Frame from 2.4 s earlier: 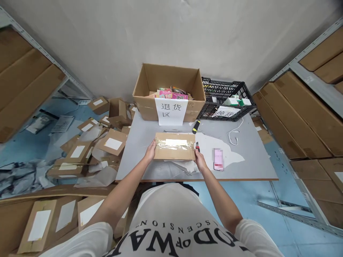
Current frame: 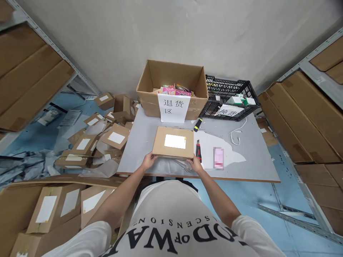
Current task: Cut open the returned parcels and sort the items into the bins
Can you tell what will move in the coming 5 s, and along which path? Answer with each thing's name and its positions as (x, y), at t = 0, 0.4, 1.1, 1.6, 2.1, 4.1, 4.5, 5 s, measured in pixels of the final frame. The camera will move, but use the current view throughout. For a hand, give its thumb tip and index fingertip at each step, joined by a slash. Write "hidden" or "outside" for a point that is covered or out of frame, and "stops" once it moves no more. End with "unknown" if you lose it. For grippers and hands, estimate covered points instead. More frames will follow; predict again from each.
small taped cardboard parcel: (174, 143) (175, 142) (175, 141) (176, 136) (175, 137) (174, 140) stops
left hand: (159, 156)/(158, 153) (159, 152)/(158, 151) (159, 139)/(158, 137) (159, 138)/(160, 135) (159, 150)/(159, 142) (159, 154)/(159, 150) (156, 146)/(156, 149) (157, 138)/(157, 140)
right hand: (188, 161)/(188, 153) (190, 154)/(189, 153) (191, 137)/(192, 143) (193, 133)/(190, 138) (191, 154)/(192, 144) (187, 157)/(188, 149) (192, 144)/(192, 147) (191, 137)/(194, 145)

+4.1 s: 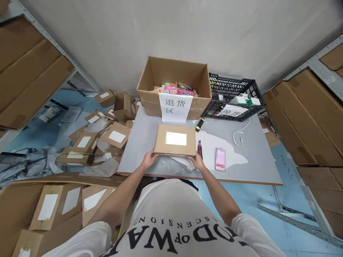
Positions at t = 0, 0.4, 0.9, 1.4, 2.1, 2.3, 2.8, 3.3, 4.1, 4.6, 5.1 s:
red and black utility knife: (200, 149) (200, 149) (200, 149) (200, 149) (204, 147) (192, 133) (152, 150) (154, 148) (173, 154) (213, 151) (229, 152)
left hand: (159, 155)/(160, 151) (157, 147)/(156, 151) (157, 139)/(158, 140) (157, 141)/(157, 139) (159, 148)/(157, 140) (165, 155)/(166, 147) stops
right hand: (188, 158)/(189, 150) (194, 146)/(193, 149) (192, 138)/(195, 147) (201, 144)/(203, 145) (201, 150)/(204, 145) (201, 133)/(199, 124) (174, 141)/(167, 138) (173, 140)/(165, 138) (199, 141)/(190, 140) (214, 143)/(204, 141) (226, 150)/(215, 146)

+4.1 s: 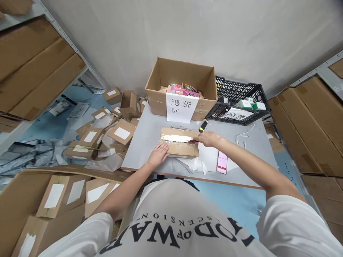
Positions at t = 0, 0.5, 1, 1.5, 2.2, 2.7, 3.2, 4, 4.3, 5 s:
red and black utility knife: (195, 140) (210, 143) (220, 150) (214, 150) (209, 152) (209, 151) (211, 156) (215, 165) (213, 157) (204, 146)
left hand: (169, 154)/(170, 147) (169, 154)/(170, 148) (169, 154)/(170, 147) (171, 154)/(172, 145) (178, 158)/(178, 137) (179, 155)/(177, 137) unknown
right hand: (203, 141)/(194, 140) (218, 145)/(208, 142) (230, 152)/(218, 147) (214, 157)/(216, 149) (211, 158)/(211, 151) (212, 158)/(210, 151) unknown

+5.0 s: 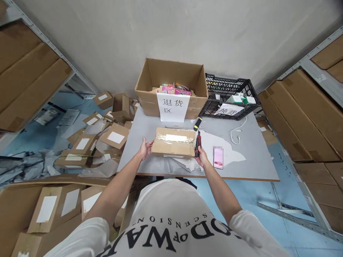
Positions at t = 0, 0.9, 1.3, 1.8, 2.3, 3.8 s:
red and black utility knife: (198, 143) (185, 121) (184, 121) (197, 144) (190, 142) (202, 134)
left hand: (144, 137)/(158, 139) (148, 159)/(162, 157) (147, 160)/(160, 161) (150, 134)/(162, 137) (152, 138)/(163, 139) (142, 136)/(151, 135)
right hand: (199, 146)/(197, 145) (186, 123)/(185, 123) (185, 122)/(184, 122) (198, 145)/(197, 144) (190, 144)/(189, 143) (202, 138)/(200, 137)

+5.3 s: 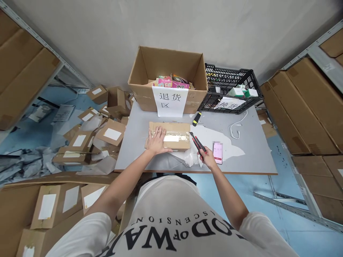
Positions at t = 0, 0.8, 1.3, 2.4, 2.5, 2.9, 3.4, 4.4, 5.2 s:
red and black utility knife: (198, 143) (200, 144) (201, 149) (197, 145) (197, 145) (195, 146) (191, 150) stops
left hand: (173, 149)/(166, 129) (172, 149)/(166, 130) (172, 149)/(165, 130) (170, 155)/(168, 141) (171, 157)/(169, 143) (171, 159)/(169, 143) (170, 160)/(169, 144) (167, 157)/(166, 140) (152, 149)/(154, 131)
right hand: (200, 149)/(199, 149) (203, 151)/(202, 150) (204, 157)/(204, 157) (196, 152)/(201, 147) (196, 153)/(201, 148) (187, 134)/(191, 125) (176, 130)/(171, 128) (181, 117)/(179, 109) (182, 148)/(179, 148)

